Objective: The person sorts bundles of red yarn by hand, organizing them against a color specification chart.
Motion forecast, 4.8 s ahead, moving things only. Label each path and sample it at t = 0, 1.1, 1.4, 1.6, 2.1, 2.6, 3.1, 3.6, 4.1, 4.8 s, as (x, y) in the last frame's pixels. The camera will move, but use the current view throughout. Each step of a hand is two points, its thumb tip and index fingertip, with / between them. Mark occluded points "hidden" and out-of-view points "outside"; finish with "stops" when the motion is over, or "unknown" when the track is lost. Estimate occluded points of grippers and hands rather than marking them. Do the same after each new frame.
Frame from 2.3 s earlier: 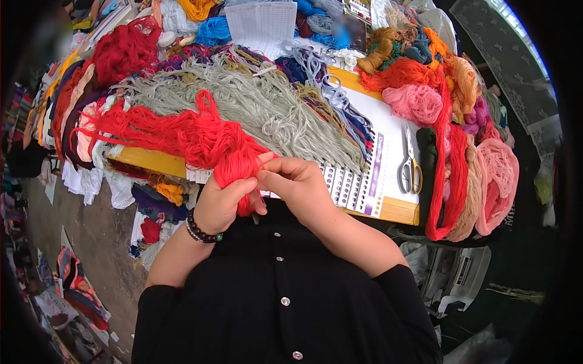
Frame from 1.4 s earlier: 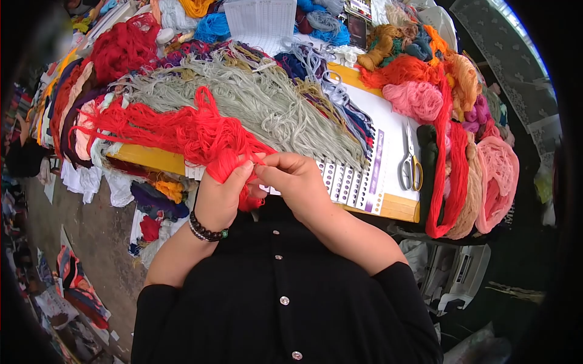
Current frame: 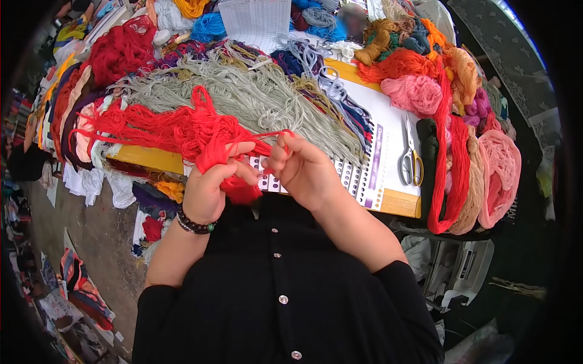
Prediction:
red yarn bundle: (215, 147) (220, 147) (206, 130) (198, 135) (228, 141) (231, 145) (240, 140) (235, 147) (203, 130) (247, 154)
thin bunch of red yarn strands: (271, 136) (292, 135) (357, 152) (379, 162) (403, 166) (397, 165) (393, 170) (383, 174) (279, 152) (269, 133)
left hand: (233, 167)/(249, 144) (189, 127)/(207, 118) (120, 108)/(126, 100) (105, 110)/(111, 105) (284, 144)/(292, 148) (308, 160)/(305, 153) (311, 149)/(307, 142) (300, 148)/(306, 146) (167, 86)/(175, 81) (279, 180)/(287, 151)
right hand: (284, 141)/(281, 146) (321, 131)/(320, 128) (447, 151)/(444, 149) (474, 159)/(472, 160) (327, 164)/(327, 165) (319, 158)/(316, 169) (322, 160)/(318, 159) (324, 158)/(321, 157) (323, 162)/(318, 159) (283, 171)/(277, 177)

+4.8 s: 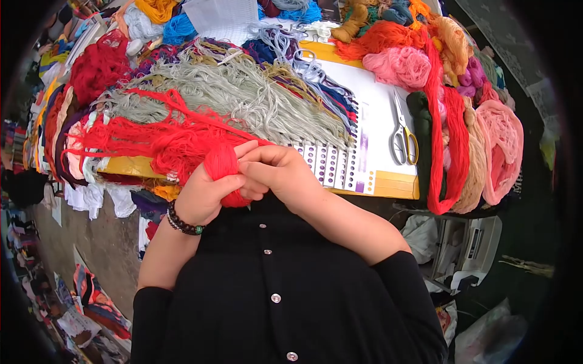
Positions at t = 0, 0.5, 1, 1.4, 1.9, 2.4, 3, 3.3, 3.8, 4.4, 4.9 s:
red yarn bundle: (208, 153) (205, 153) (203, 153) (201, 152) (204, 150) (207, 151) (207, 151) (208, 148) (206, 148) (193, 149) (205, 151)
left hand: (243, 176)/(252, 144) (238, 175)/(251, 147) (234, 163)/(245, 150) (227, 158)/(240, 155) (239, 170)/(248, 140) (235, 168)/(248, 147) (239, 168)/(250, 141) (241, 161)/(252, 148) (236, 156)/(247, 158) (208, 146)/(223, 142) (241, 168)/(251, 140)
right hand: (246, 166)/(241, 173) (242, 167)/(237, 171) (245, 164)/(241, 165) (247, 163)/(243, 166) (247, 156)/(240, 161) (249, 158)/(245, 160) (248, 160)/(245, 166) (246, 163)/(243, 166) (244, 165)/(246, 171) (278, 134)/(274, 138) (243, 163)/(240, 168)

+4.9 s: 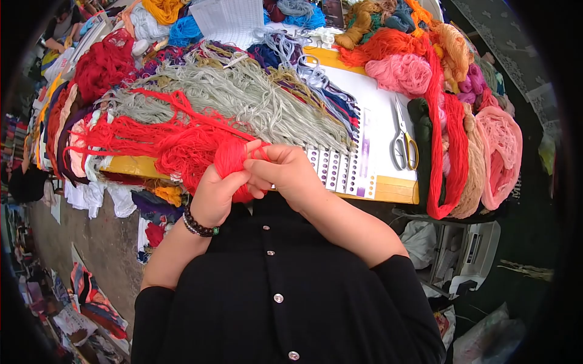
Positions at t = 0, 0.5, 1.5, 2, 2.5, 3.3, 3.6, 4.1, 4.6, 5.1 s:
red yarn bundle: (212, 152) (213, 152) (182, 136) (230, 142) (196, 134) (162, 130) (163, 138) (210, 139) (212, 139) (218, 136)
thin bunch of red yarn strands: hidden hidden (384, 160) (382, 154) (396, 178) (420, 156) (448, 175) (396, 155) (396, 153) (389, 165)
left hand: (247, 169)/(257, 143) (243, 170)/(256, 146) (84, 127)/(86, 117) (303, 172)/(300, 187) (130, 66)/(141, 56) (69, 74)/(75, 67) (66, 93)/(69, 83) (292, 144)/(296, 150) (299, 153)/(296, 145) (306, 146)/(305, 136)
right hand: (250, 164)/(246, 170) (253, 163)/(247, 165) (490, 155)/(488, 153) (320, 181)/(319, 168) (500, 144)/(494, 142) (483, 133)/(481, 132) (515, 150)/(513, 146) (311, 153)/(310, 161) (309, 150)/(310, 160) (322, 149)/(317, 148)

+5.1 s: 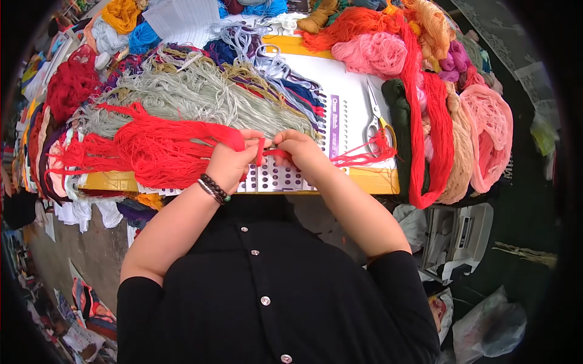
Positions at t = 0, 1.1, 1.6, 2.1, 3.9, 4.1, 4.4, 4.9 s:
red yarn bundle: (169, 147) (157, 137) (158, 117) (164, 97) (161, 100) (159, 105) (155, 112) (135, 131)
thin bunch of red yarn strands: (357, 157) (214, 138) hidden hidden hidden hidden hidden hidden
left hand: (260, 145)/(260, 135) (156, 84)/(170, 84) (234, 74)/(240, 79) stops
right hand: (281, 146)/(276, 145) (273, 136)/(274, 137) (295, 20)/(302, 13) (297, 1)/outside (293, 2)/outside (293, 2)/outside outside (239, 109)/(233, 110)

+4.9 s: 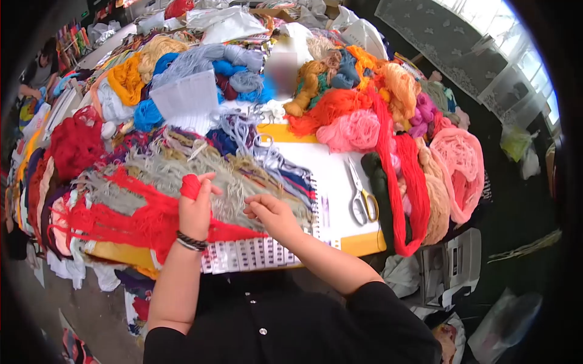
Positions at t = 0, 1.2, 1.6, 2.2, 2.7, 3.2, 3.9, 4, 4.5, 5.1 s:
red yarn bundle: (162, 218) (158, 276) (160, 270) (163, 267) (165, 266) (163, 265) (164, 268) (165, 267) (169, 269) (163, 267)
left hand: (205, 182)/(212, 177) (179, 286)/(189, 274) (184, 284)/(189, 268) (185, 276)/(194, 274) (184, 275)/(192, 271) (185, 275)/(190, 271) (183, 286)/(191, 266) (189, 286)/(192, 261) (192, 285)/(197, 265) (176, 275)/(184, 263)
right hand: (252, 203)/(245, 203) (195, 296)/(193, 299) (195, 284)/(190, 286) (199, 280)/(195, 282) (198, 277)/(195, 279) (197, 275)/(193, 278) (200, 272)/(195, 278) (194, 282)/(190, 286) (196, 283)/(196, 289) (207, 262)/(202, 263)

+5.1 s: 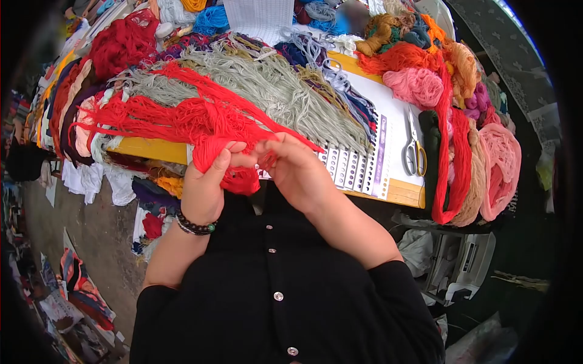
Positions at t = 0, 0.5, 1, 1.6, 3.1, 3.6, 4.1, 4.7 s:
red yarn bundle: (214, 141) (226, 142) (226, 141) (229, 142) (239, 131) (260, 131) (260, 130) (267, 132)
thin bunch of red yarn strands: (266, 157) hidden hidden hidden (431, 191) (411, 165) (410, 163) (411, 185)
left hand: (227, 153)/(240, 143) (249, 169)/(261, 143) (244, 166)/(258, 146) (253, 158)/(264, 148) (203, 80)/(209, 75) (336, 148)/(336, 148) (332, 151)/(331, 146) (344, 153)/(348, 143)
right hand: (272, 143)/(266, 143) (253, 159)/(258, 170) (258, 160)/(261, 170) (264, 162)/(263, 166) (442, 151)/(437, 147) (346, 151)/(342, 160) (344, 148)/(342, 155) (357, 149)/(355, 146)

